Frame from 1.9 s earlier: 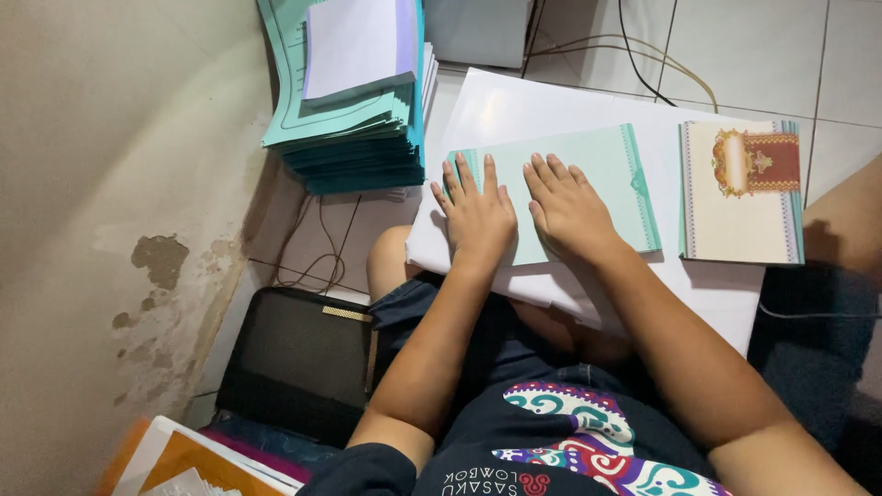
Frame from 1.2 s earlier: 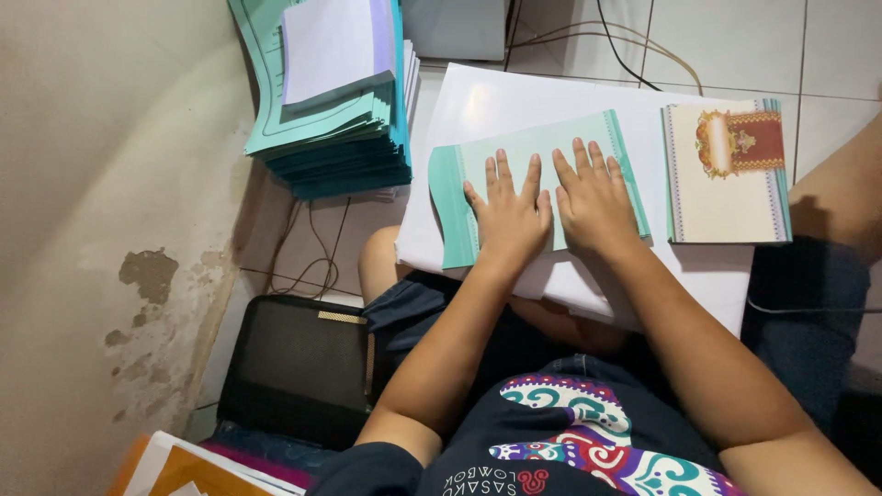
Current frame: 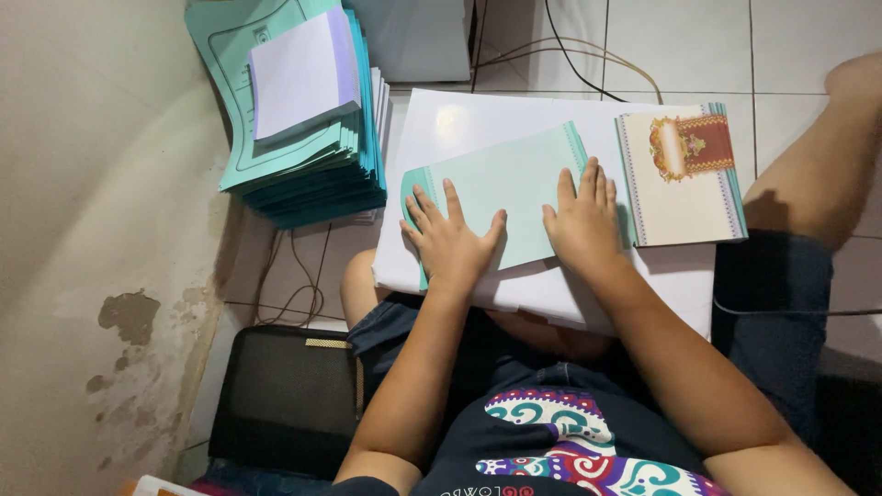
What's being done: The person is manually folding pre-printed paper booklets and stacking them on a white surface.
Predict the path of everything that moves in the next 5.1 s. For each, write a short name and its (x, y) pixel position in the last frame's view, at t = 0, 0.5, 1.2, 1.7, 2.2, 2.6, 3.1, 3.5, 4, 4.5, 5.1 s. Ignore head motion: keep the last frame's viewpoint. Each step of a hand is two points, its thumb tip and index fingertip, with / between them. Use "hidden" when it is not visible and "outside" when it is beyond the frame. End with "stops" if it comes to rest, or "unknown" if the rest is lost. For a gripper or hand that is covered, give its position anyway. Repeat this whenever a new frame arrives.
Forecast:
cream and mint folding card: (681, 176) (681, 167) (507, 194) (477, 208) (516, 175) (508, 195) (506, 198) (505, 198) (505, 201) (501, 207) (498, 208)
left hand: (502, 214)/(445, 182) (485, 214)/(442, 185) (488, 229)/(505, 204) (486, 218)/(495, 205) (462, 194)/(434, 178) (449, 219)/(431, 219) (449, 218)/(427, 216) (451, 221)/(429, 217) (452, 222)/(430, 220) (448, 223)/(398, 188) (470, 212)/(434, 187)
right hand: (547, 208)/(566, 174) (632, 183)/(648, 181) (583, 174)/(586, 170) (530, 231)/(487, 201) (579, 180)/(590, 188) (577, 192)/(592, 190) (573, 194)/(586, 183) (572, 195)/(587, 182) (574, 203)/(602, 169) (492, 210)/(499, 172) (496, 211)/(501, 173)

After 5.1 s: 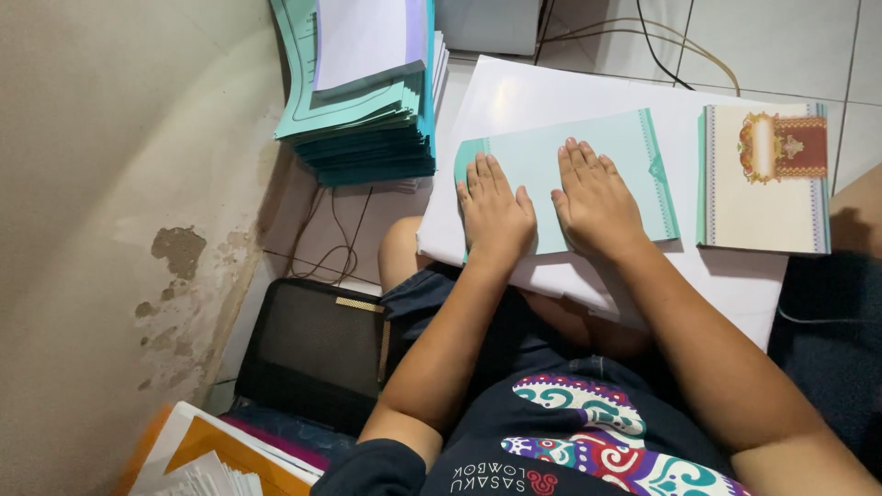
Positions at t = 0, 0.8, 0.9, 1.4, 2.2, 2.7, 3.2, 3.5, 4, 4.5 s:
cream and mint folding card: (562, 185) (577, 183) (580, 180) (602, 172) (571, 176) (581, 204) (577, 234) (587, 234) (616, 223) (616, 223)
cream and mint folding card: (766, 178) (766, 178) (766, 178) (766, 178) (766, 178) (766, 178) (766, 178) (766, 178) (766, 178) (778, 151)
left hand: (524, 189)/(490, 159) (527, 160)/(495, 137) (526, 159)/(494, 134) (551, 192)/(532, 155) (538, 169)/(517, 135) (542, 184)/(526, 158) (546, 206)/(528, 179) (569, 222)/(562, 185) (579, 229)/(566, 185) (579, 227)/(564, 185)
right hand: (554, 190)/(563, 152) (539, 261)/(561, 189) (535, 261)/(560, 188) (558, 198)/(562, 156) (554, 159)/(574, 120) (567, 181)/(588, 152) (570, 204)/(590, 173) (573, 199)/(589, 169) (682, 197)/(726, 180) (716, 194)/(729, 201)

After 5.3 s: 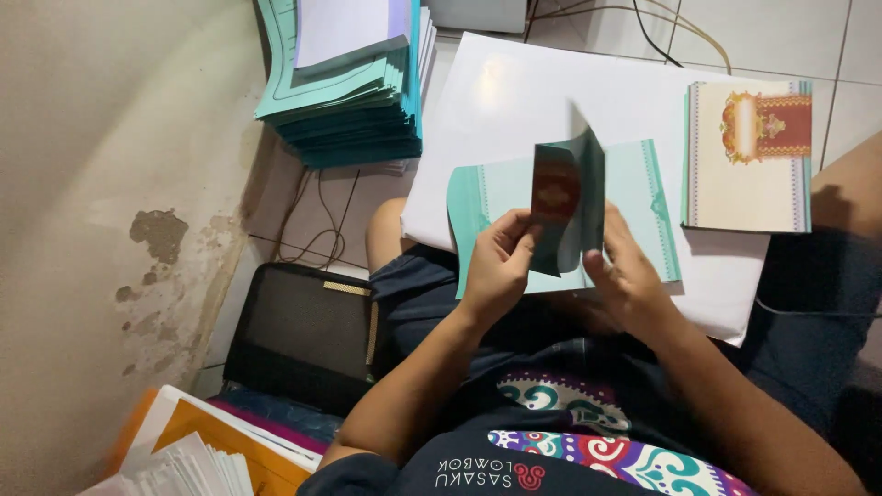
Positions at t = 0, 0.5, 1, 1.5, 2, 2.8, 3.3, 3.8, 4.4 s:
cream and mint folding card: (571, 200) (575, 190) (562, 204) (561, 205) (553, 208) (559, 209) stops
left hand: (538, 232)/(553, 215) (496, 219)/(476, 190) (494, 229)/(474, 222) (499, 230)/(474, 222) (551, 243)/(542, 197) (514, 281)/(538, 214) (542, 297)/(530, 207) (540, 211)/(498, 164) (537, 206)/(501, 162)
right hand: (587, 250)/(561, 204) (660, 204)/(671, 212) (647, 214)/(661, 216) (574, 202)/(597, 153) (544, 213)/(556, 165) (543, 213)/(551, 167) (549, 209)/(555, 163) (560, 179)/(586, 134) (580, 171)/(586, 131)

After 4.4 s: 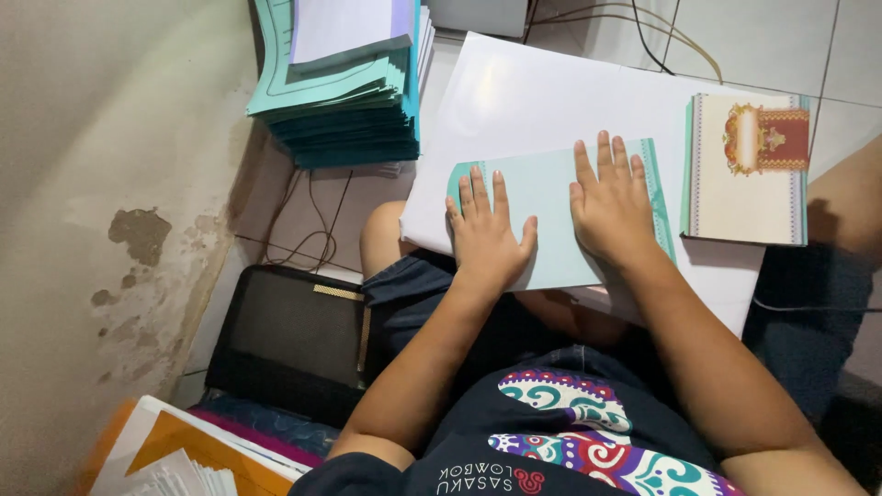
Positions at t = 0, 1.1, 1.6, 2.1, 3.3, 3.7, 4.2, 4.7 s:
cream and mint folding card: (747, 168) (741, 153) (560, 203) (551, 202) (564, 211) (570, 216) (558, 216) (556, 216)
left hand: (533, 221)/(497, 176) (513, 214)/(488, 187) (487, 217)/(531, 210) (510, 207)/(518, 190) (498, 228)/(475, 218) (498, 227)/(474, 214) (538, 216)/(503, 181) (518, 195)/(482, 161)
right hand: (575, 187)/(581, 147) (715, 169)/(714, 174) (621, 198)/(613, 206) (540, 250)/(539, 216) (645, 217)/(660, 212) (577, 212)/(610, 162) (541, 216)/(554, 168) (550, 217)/(558, 172)

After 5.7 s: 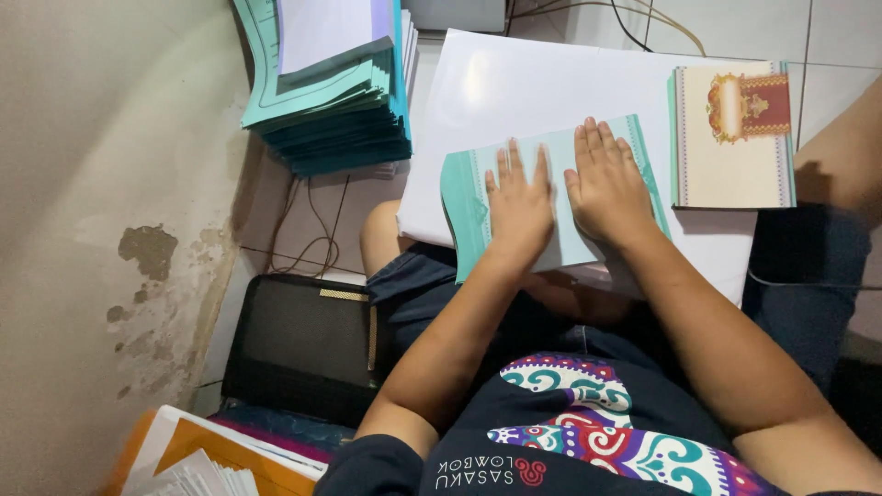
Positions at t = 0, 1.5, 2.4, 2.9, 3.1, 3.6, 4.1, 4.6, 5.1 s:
cream and mint folding card: (733, 135) (733, 122) (521, 169) (557, 177) (553, 191) stops
left hand: (554, 190)/(538, 148) (567, 191)/(552, 150) (520, 193)/(535, 182) (486, 204)/(460, 182) (481, 211)/(466, 206) (490, 217)/(470, 208) (491, 217)/(471, 209) (492, 221)/(459, 192) (523, 197)/(492, 162)
right hand: (568, 170)/(580, 131) (696, 155)/(701, 157) (546, 204)/(544, 172) (647, 180)/(659, 181) (633, 196)/(649, 195) (637, 199)/(651, 197) (637, 202)/(652, 199) (532, 207)/(545, 162) (536, 203)/(546, 158)

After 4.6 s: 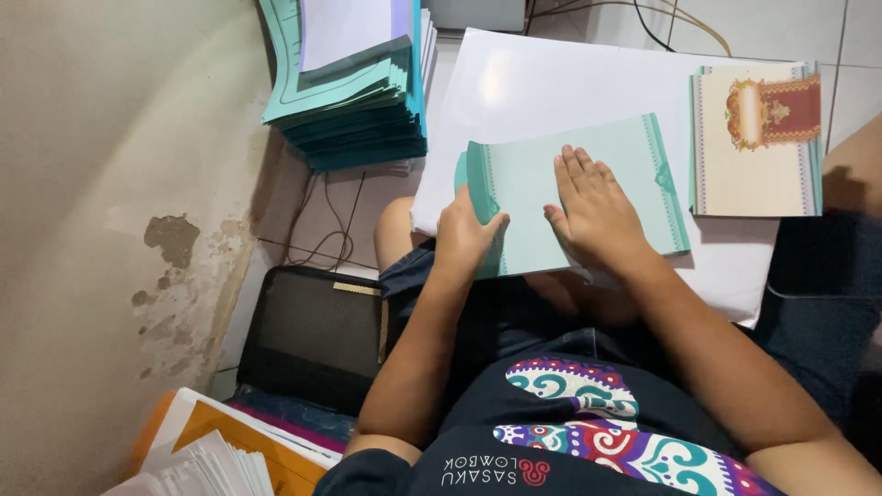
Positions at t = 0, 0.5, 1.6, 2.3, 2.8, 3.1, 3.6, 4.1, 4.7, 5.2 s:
cream and mint folding card: (757, 139) (757, 139) (757, 139) (757, 139) (757, 139) (757, 139) (753, 125) (752, 125) (574, 182) (548, 207)
left hand: (504, 220)/(471, 190) (536, 197)/(505, 160) (528, 173)/(490, 145) (544, 205)/(531, 165) (521, 210)/(512, 173) (412, 218)/(391, 223) (402, 242)/(392, 260) (409, 242)/(398, 257) (503, 207)/(536, 197) (522, 211)/(543, 196)
right hand: (544, 207)/(559, 161) (549, 202)/(560, 157) (543, 293)/(541, 201) (550, 208)/(562, 165) (609, 172)/(612, 163) (716, 154)/(708, 154) (697, 162)/(725, 144) (754, 158)/(752, 162) (658, 188)/(651, 196) (561, 235)/(566, 173)

